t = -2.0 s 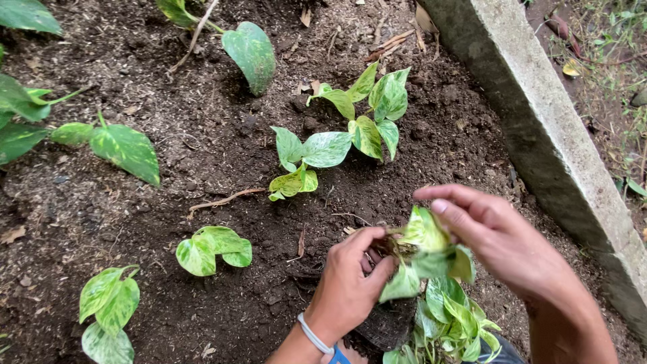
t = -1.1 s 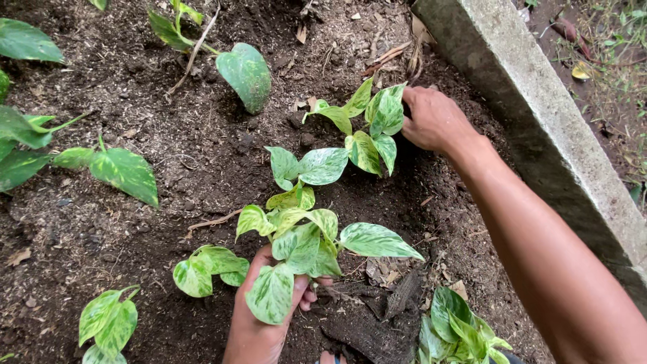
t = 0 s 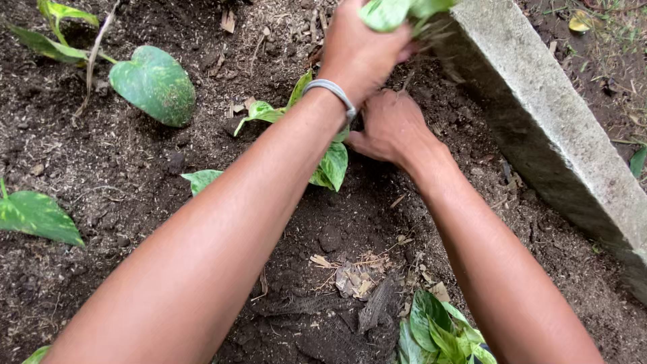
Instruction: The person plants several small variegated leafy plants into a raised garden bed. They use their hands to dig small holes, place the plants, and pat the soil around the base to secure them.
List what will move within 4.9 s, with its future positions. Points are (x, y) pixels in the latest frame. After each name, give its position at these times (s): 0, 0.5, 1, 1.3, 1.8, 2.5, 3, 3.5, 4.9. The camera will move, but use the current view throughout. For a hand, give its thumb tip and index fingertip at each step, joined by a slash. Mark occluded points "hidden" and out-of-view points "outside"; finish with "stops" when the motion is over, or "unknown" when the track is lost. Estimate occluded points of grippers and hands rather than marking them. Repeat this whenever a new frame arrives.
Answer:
variegated pothos cutting with broad leaves: (404, 12) (389, 58) (389, 65) (396, 69) (390, 67) (386, 76) hidden hidden (381, 85)
large yellow-green pothos cutting: (437, 329) (437, 329) (437, 329) (437, 329) (437, 329) (437, 329) (437, 329) (437, 329) (402, 173)
left hand: (411, 29)/(399, 12) (359, 59)/(357, 41) (355, 84)/(349, 69) (362, 91)/(366, 56) (358, 75)/(356, 52) (356, 75)/(352, 72) (416, 319)/(414, 251) outside/(419, 327) (353, 228)/(376, 219)
right hand: (347, 137)/(382, 132) (368, 159)/(422, 133) (379, 114)/(426, 91) (376, 109)/(409, 83) (373, 114)/(394, 90) (371, 120)/(408, 84) (456, 186)/(457, 169) outside (372, 268)/(411, 216)

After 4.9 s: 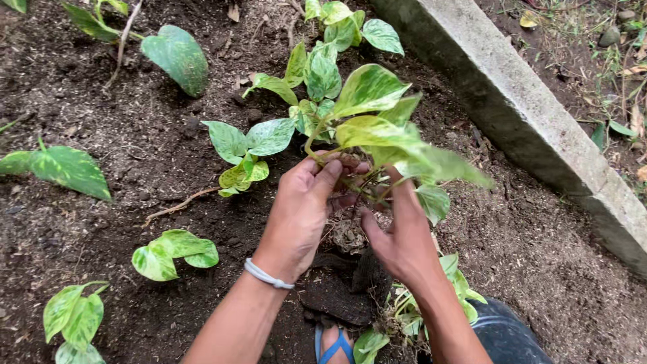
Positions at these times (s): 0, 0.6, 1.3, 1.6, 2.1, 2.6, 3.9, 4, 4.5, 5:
large yellow-green pothos cutting: (376, 131) (291, 217) (190, 229) (246, 247) (261, 228) (292, 199) (360, 123) (372, 122) (430, 94) (453, 92)
small pothos cutting with one big heart-shaped leaf: (433, 200) (415, 195) (415, 195) (415, 195) (415, 185) (515, 212) (541, 210) stops
left hand: (336, 163)/(354, 157) (284, 205)/(298, 182) (224, 183)/(278, 167) (268, 213)/(301, 189) (271, 218)/(292, 191) (288, 217)/(311, 207) (371, 136)/(368, 124) (398, 131)/(383, 102) (415, 121)/(399, 117) (400, 128)/(389, 102)
right hand: (358, 209)/(384, 161) (321, 223)/(317, 203) (344, 204)/(345, 191) (328, 212)/(329, 199) (381, 200)/(381, 177) (499, 189)/(524, 170) (372, 164)/(382, 153) (368, 169)/(376, 150) (372, 204)/(388, 163) (413, 179)/(414, 158)

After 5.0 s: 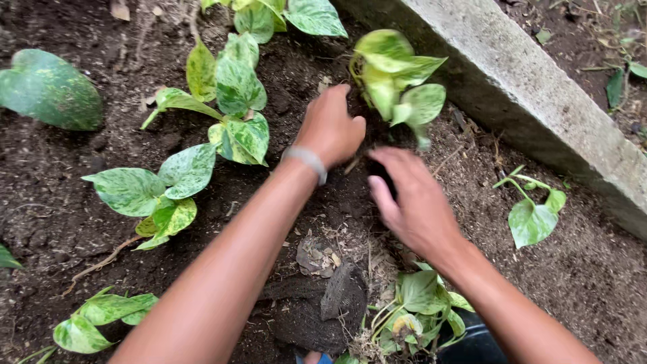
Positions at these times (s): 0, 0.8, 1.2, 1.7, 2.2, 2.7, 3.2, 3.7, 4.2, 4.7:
large yellow-green pothos cutting: (397, 83) (397, 83) (397, 83) (397, 83) (397, 83) (395, 97) (406, 90) (399, 92) (399, 92) (405, 83)
left hand: (360, 115)/(347, 80) (360, 167)/(362, 108) (367, 164)/(361, 112) (372, 164)/(365, 108) (366, 216)/(338, 165) (376, 130)/(376, 104) (365, 92)/(387, 86) (334, 166)/(363, 119) (342, 223)/(331, 184) (423, 111)/(399, 106)
right hand: (373, 182)/(376, 155) (374, 144)/(379, 134) (437, 117)/(440, 98) (412, 92)/(385, 61) (433, 155)/(436, 134) (353, 196)/(378, 159) (350, 168)/(350, 168) (323, 212)/(333, 170) (336, 214)/(327, 205) (487, 95)/(483, 91)

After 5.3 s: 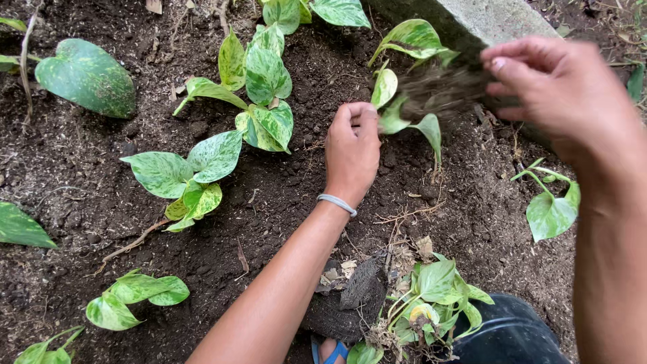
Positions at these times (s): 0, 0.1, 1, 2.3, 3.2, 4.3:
slender pothos cutting with four leaves: hidden hidden hidden hidden (458, 314) (442, 325)
black plastic pot: (511, 332) (511, 332) (511, 332) (539, 363) outside outside
wilted long-stemmed pothos cutting: hidden hidden (445, 289) (445, 289) (445, 289) (412, 322)
small pale-leaved pothos cutting with roots: (384, 338) (384, 338) (384, 338) (384, 338) (384, 338) outside
left hand: (372, 109)/(372, 113) (364, 112)/(365, 108) (389, 169)/(373, 107) (358, 271)/(350, 203) (349, 295)/(348, 232) outside
right hand: (492, 66)/(482, 60) (474, 86)/(469, 88) (440, 119)/(432, 84) (592, 327)/(589, 318) outside (439, 342)/(432, 334)

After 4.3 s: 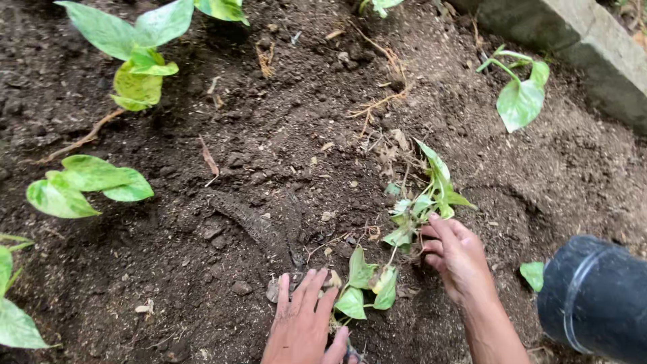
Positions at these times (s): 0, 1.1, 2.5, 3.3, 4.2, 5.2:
slender pothos cutting with four leaves: (433, 190) (221, 96) (202, 94) (325, 48) (302, 30) (299, 52)
wilted long-stemmed pothos cutting: (409, 217) (425, 155) stops
small pale-leaved pothos cutting with roots: (366, 288) (344, 295) stops
left hand: (344, 332)/(329, 290) (236, 182)/(257, 173) (233, 146)/(251, 141) (283, 60)/(286, 65) (289, 64)/(293, 60) (316, 89)/(285, 33)
right hand: (434, 219)/(429, 223) (310, 174)/(302, 147) (256, 84)/(289, 51) (278, 113)/(298, 78) (311, 107)/(321, 89) (329, 98)/(349, 68)

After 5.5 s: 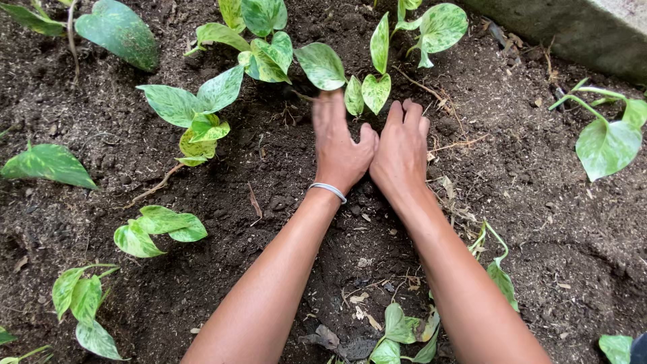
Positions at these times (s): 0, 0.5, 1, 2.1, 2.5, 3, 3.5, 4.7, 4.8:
small pothos cutting with one big heart-shaped leaf: (608, 135) (608, 135) (608, 135) (609, 101) (295, 259) (170, 318) (83, 324) (233, 218) (236, 218)
left hand: (366, 123)/(327, 74) (373, 202)/(354, 173) (344, 34)/(346, 34) outside/(357, 317) (303, 292)/(286, 250) (225, 298)/(214, 271) (169, 279)/(161, 262) (262, 213)/(259, 210) (262, 211)/(260, 208)
right hand: (374, 130)/(401, 99) (378, 173)/(381, 177) (383, 118)/(374, 107) (599, 87)/(578, 105) (294, 258)/(295, 236) (267, 218)/(291, 178) (260, 221)/(288, 175) (245, 288)/(263, 251) (252, 303)/(271, 287)

